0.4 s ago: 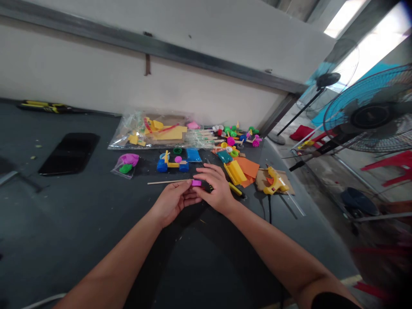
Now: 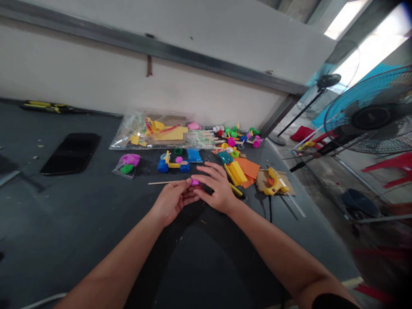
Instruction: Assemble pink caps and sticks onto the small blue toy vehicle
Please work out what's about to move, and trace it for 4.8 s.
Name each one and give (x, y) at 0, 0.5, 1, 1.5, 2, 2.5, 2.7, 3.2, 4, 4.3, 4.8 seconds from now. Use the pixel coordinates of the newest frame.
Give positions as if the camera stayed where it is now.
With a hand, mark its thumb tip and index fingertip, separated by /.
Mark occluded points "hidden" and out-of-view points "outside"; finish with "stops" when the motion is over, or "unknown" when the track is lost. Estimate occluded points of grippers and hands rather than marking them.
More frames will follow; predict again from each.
right hand: (196, 190)/(193, 177) (198, 195)/(190, 181) (198, 193)/(193, 180) (197, 187)/(196, 182) (197, 188)/(195, 183) (198, 186)/(196, 182) (198, 188)/(196, 182) (200, 185)/(198, 181) (199, 185)/(200, 181) (199, 184)/(200, 182) (202, 181)/(201, 185)

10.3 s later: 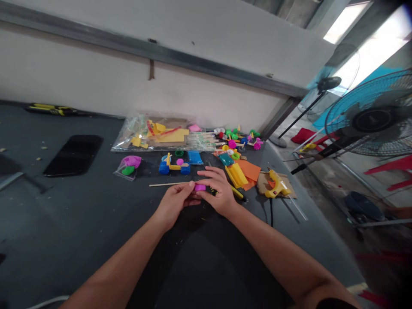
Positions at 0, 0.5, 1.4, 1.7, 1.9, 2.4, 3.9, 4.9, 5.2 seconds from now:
left hand: (196, 183)/(201, 188) (200, 188)/(204, 189) (201, 190)/(202, 190) (199, 188)/(201, 189) (197, 187)/(200, 189) (196, 185)/(198, 187) (197, 186)/(198, 190) stops

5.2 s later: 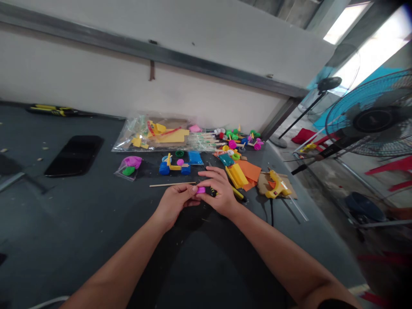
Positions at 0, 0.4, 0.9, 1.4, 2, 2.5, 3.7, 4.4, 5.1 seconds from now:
left hand: (199, 188)/(199, 192) (197, 186)/(198, 186) (197, 187)/(198, 186) (198, 187)/(198, 185) (199, 188)/(198, 184) (199, 187)/(199, 184) (200, 188)/(199, 194) (198, 187)/(198, 189) (198, 187)/(197, 184)

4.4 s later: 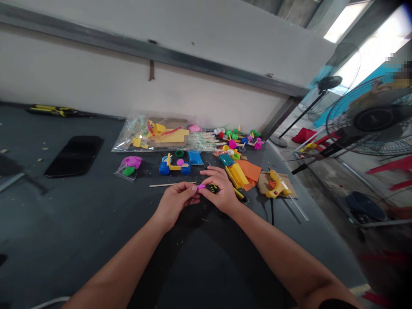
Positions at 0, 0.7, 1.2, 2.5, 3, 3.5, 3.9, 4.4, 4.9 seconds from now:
small pink plastic cap: (202, 186) (200, 189) (200, 189) (202, 174) (190, 156) (188, 164) stops
left hand: (198, 187)/(198, 189) (198, 187)/(197, 184) (199, 189)/(198, 184) (178, 184)/(182, 171) (175, 185)/(180, 173) (177, 187)/(184, 173) stops
right hand: (201, 189)/(201, 186) (199, 193)/(199, 185) (200, 193)/(199, 186) (203, 175)/(201, 170) (191, 156)/(191, 156) (189, 165)/(189, 164) (187, 165)/(187, 163) stops

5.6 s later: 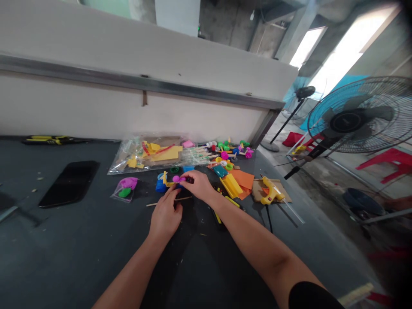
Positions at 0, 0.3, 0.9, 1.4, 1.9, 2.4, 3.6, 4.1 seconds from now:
small pink plastic cap: (182, 179) (182, 179) (183, 179) (182, 179) (182, 179) (182, 180) (181, 180) (190, 176)
right hand: (180, 182)/(180, 180) (181, 183)/(180, 176) (181, 181)/(180, 178) (182, 182)/(182, 177) (181, 180)/(180, 178) (188, 181)/(182, 178) (184, 181)/(179, 179) (192, 171)/(190, 174)

